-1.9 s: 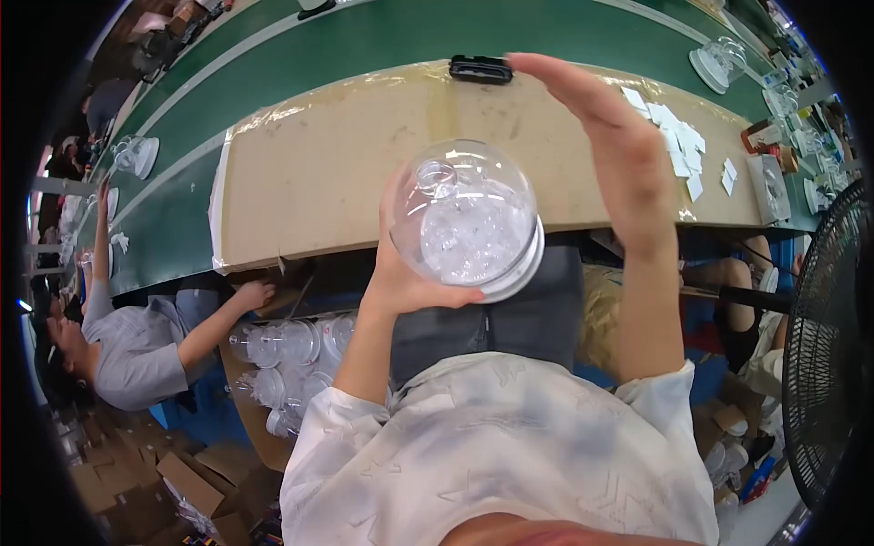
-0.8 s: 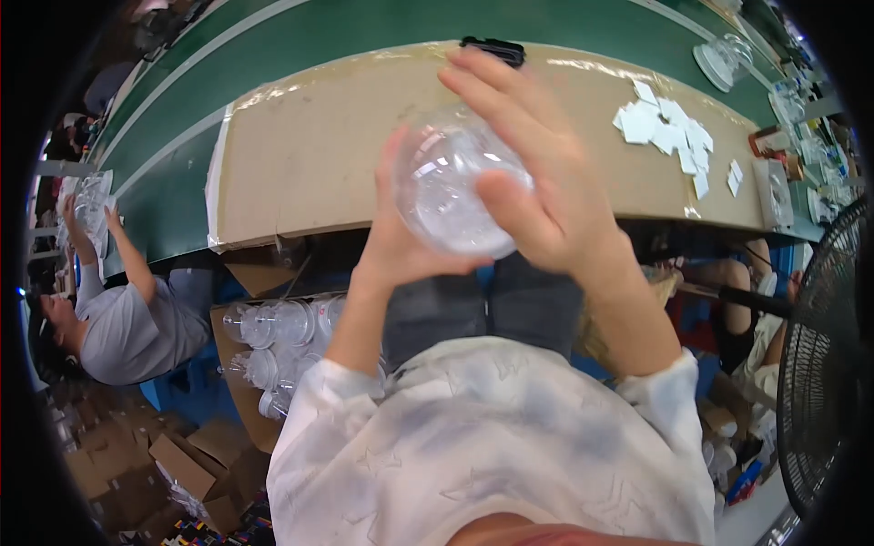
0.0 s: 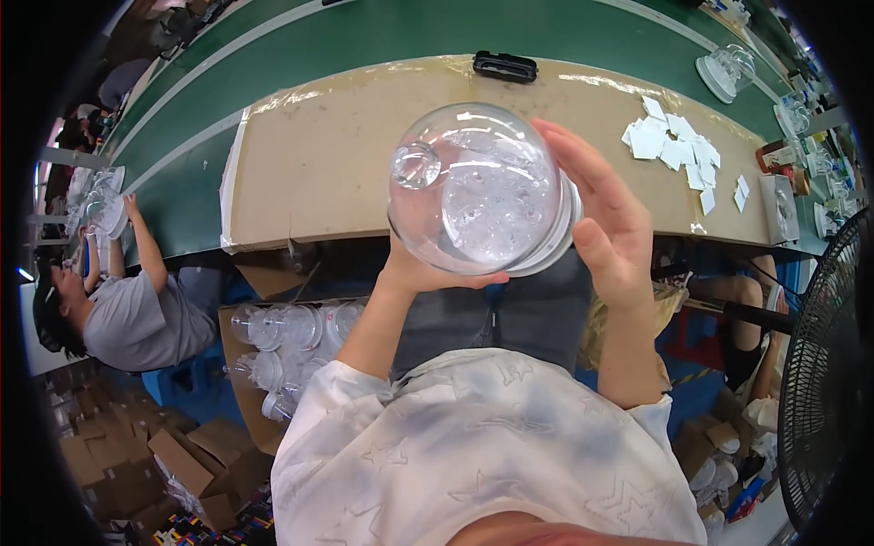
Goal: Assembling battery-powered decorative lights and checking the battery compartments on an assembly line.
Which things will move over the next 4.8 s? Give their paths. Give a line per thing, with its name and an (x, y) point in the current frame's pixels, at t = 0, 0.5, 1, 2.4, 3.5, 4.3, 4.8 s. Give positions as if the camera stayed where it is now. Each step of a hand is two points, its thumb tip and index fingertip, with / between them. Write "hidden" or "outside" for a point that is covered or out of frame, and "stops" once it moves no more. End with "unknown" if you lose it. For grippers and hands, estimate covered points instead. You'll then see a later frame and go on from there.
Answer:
clear dome light with white base: (483, 191) (489, 208) (491, 191) (498, 197) (311, 131) stops
clear dome light with white base: (725, 71) (725, 71) (725, 71) (725, 71) (725, 71) (691, 41) (696, 32)
left hand: (501, 287)/(423, 137) (506, 298)/(419, 145) (509, 272)/(423, 138) (513, 268)/(437, 136) (317, 160)/(257, 129) (344, 242)/(332, 226) (564, 138)/(513, 43)
right hand: (577, 220)/(555, 138) (611, 247)/(571, 156) (691, 170)/(655, 99) (580, 198)/(541, 70) (679, 200)/(663, 191) (704, 25)/(714, 29) (702, 27)/(709, 19)

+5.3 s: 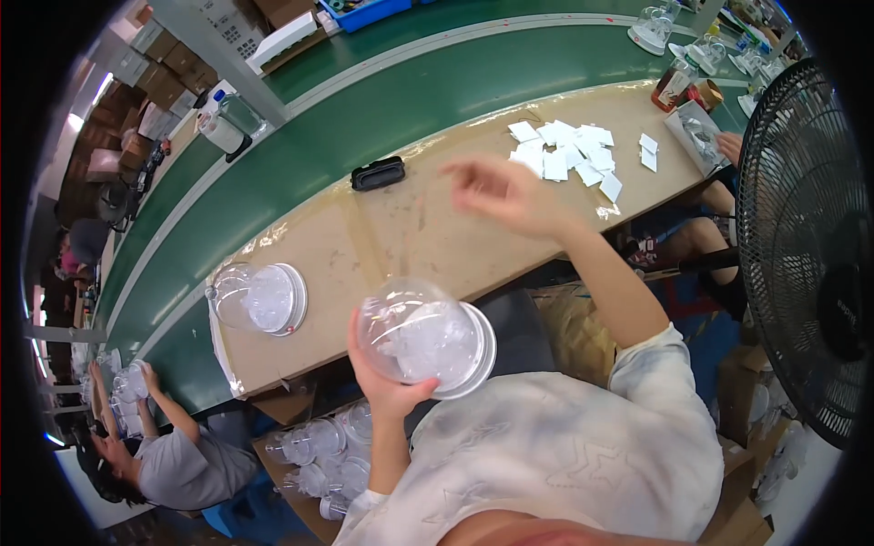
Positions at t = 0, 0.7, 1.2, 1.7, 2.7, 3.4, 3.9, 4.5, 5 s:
clear dome light with white base: (425, 340) (361, 330) (355, 292) (389, 254) (363, 269) (363, 270) (369, 265) stops
white plastic battery cover: hidden hidden (561, 150) (505, 240) (461, 308) (450, 348) (443, 418) (450, 408) (394, 325)
left hand: (444, 378)/(363, 306) (320, 375)/(296, 291) (276, 317)/(325, 263) (309, 281)/(354, 242) (323, 293)/(359, 244) (310, 301)/(338, 261) (314, 298)/(340, 258) (318, 299)/(343, 261) (302, 318)/(340, 270)
right hand: (456, 212)/(441, 176) (529, 175)/(534, 153) (559, 155)/(561, 144) (529, 235)/(523, 212) (490, 309)/(483, 290) (470, 328)/(454, 305) (454, 415)/(434, 399) (453, 410)/(428, 407) (418, 330)/(399, 361)

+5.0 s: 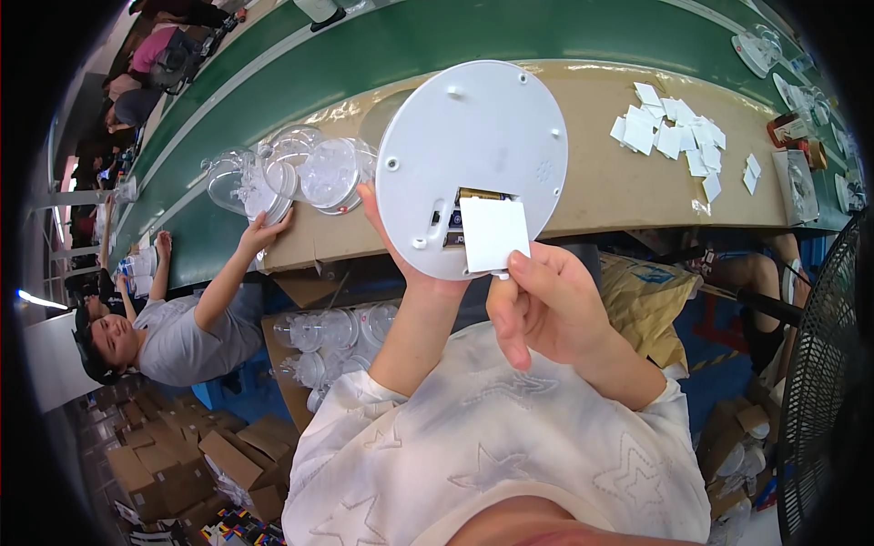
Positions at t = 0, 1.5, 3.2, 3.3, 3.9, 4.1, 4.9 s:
clear dome light with white base: (470, 169) (419, 202) (442, 122) (444, 118) (430, 108) (423, 125) (413, 45)
left hand: (369, 199)/(428, 159) (303, 254)/(359, 143) (464, 143)/(376, 112) (476, 138)/(383, 103) (475, 147)/(370, 94) (474, 166)/(371, 105) (282, 195)/(224, 221)
right hand: (520, 249)/(487, 277) (510, 272)/(493, 312) (516, 280)/(512, 272) (523, 285)/(520, 276) (528, 216)/(523, 192) (476, 149)/(473, 104) outside

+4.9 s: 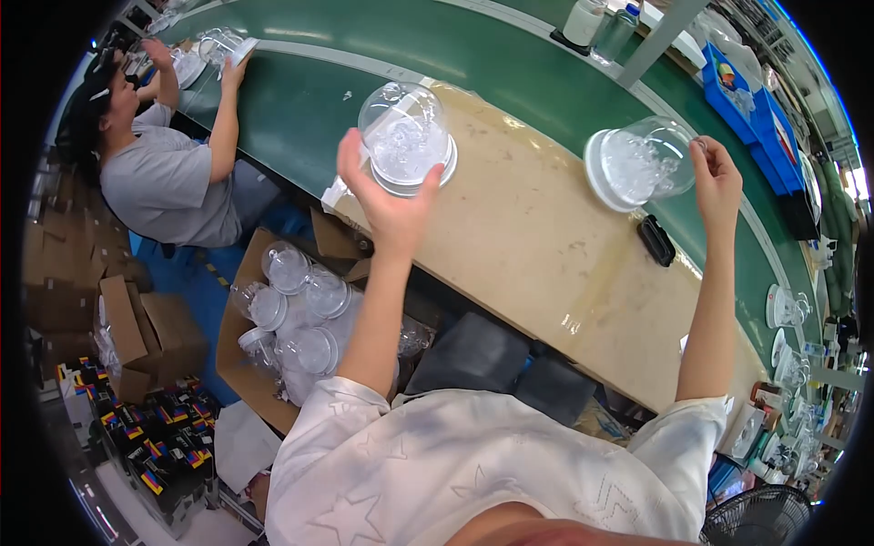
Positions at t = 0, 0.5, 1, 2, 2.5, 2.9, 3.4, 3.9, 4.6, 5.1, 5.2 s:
clear dome light with white base: (639, 164) (654, 141) (669, 155) stops
clear dome light with white base: (407, 138) (437, 144) (532, 209) (658, 411) (660, 356) (673, 358) (691, 380) (709, 398) (668, 373) (654, 353) (659, 361)
left hand: (442, 173)/(358, 136) (450, 186)/(391, 129) (540, 256)/(479, 183) (590, 322)/(621, 343) (569, 304)/(590, 260) (578, 350)/(576, 250) (590, 389)/(572, 274) (575, 431)/(569, 263) (564, 339)/(600, 278) (572, 433)/(575, 247) (574, 435)/(592, 281)
right hand: (692, 145)/(691, 140) (688, 117)/(696, 111) (585, 223)/(607, 177) (749, 410)/(743, 383) (748, 344)/(749, 315) (752, 357)/(755, 317) (765, 389)/(771, 342) (771, 412)/(769, 366) (766, 373)/(761, 359) (759, 324)/(740, 276) (759, 324)/(741, 277)

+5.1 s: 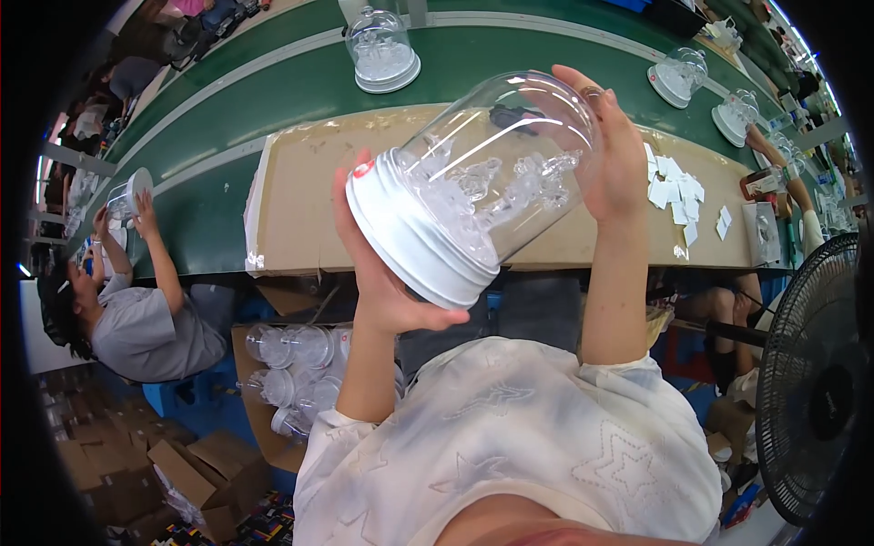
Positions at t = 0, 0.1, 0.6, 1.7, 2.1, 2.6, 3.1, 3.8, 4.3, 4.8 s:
clear dome light with white base: (471, 190) (476, 193) (503, 186) (526, 210) (523, 207) (507, 212) (510, 221) (537, 199) (571, 220) (513, 319)
left hand: (459, 316)/(346, 168) (479, 320)/(338, 178) (493, 316)/(357, 186) (456, 304)/(413, 167) (495, 335)/(390, 157) (504, 336)/(381, 184) (499, 338)/(391, 208) (470, 270)/(449, 180) (462, 222)/(464, 175) (454, 284)/(525, 274)
right hand: (612, 90)/(558, 72) (612, 90)/(558, 71) (650, 100)/(601, 65) (684, 120)/(635, 68) (676, 115)/(624, 66) (638, 108)/(584, 85) (641, 126)/(592, 90) (647, 148)/(602, 119) (652, 168)/(611, 143) (562, 180)/(545, 173)

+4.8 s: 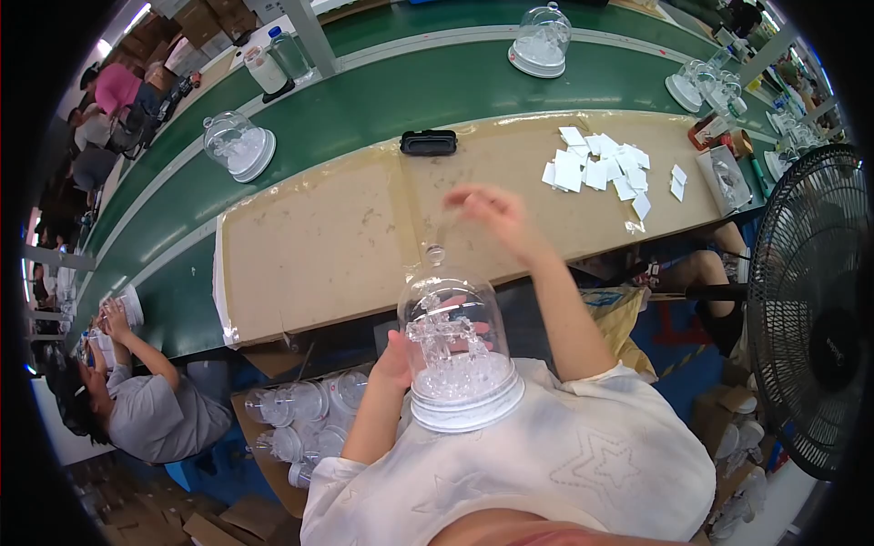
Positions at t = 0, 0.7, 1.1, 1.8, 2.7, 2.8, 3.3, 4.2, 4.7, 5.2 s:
clear dome light with white base: (457, 348) (403, 299) (373, 260) (385, 242) (362, 245) (350, 246) (289, 265) (316, 254) (347, 219) (373, 185)
white plastic battery cover: hidden (587, 171) (566, 172) (434, 235) (439, 226) (431, 233) (397, 243) hidden hidden hidden
left hand: (387, 330)/(465, 300) (343, 314)/(380, 283) (337, 275)/(362, 243) (339, 263)/(384, 226) (290, 279)/(350, 228) (288, 283)/(342, 231) (272, 331)/(288, 262) (324, 306)/(299, 266) (379, 255)/(289, 244) (407, 210)/(314, 189)
right hand: (476, 198)/(461, 195) (579, 175)/(591, 161) (594, 171)/(563, 161) (467, 231)/(442, 230) (470, 217)/(456, 225) (466, 216)/(453, 224) (425, 229)/(422, 243) (412, 253)/(401, 265) (423, 236)/(414, 228) (434, 199)/(428, 203)

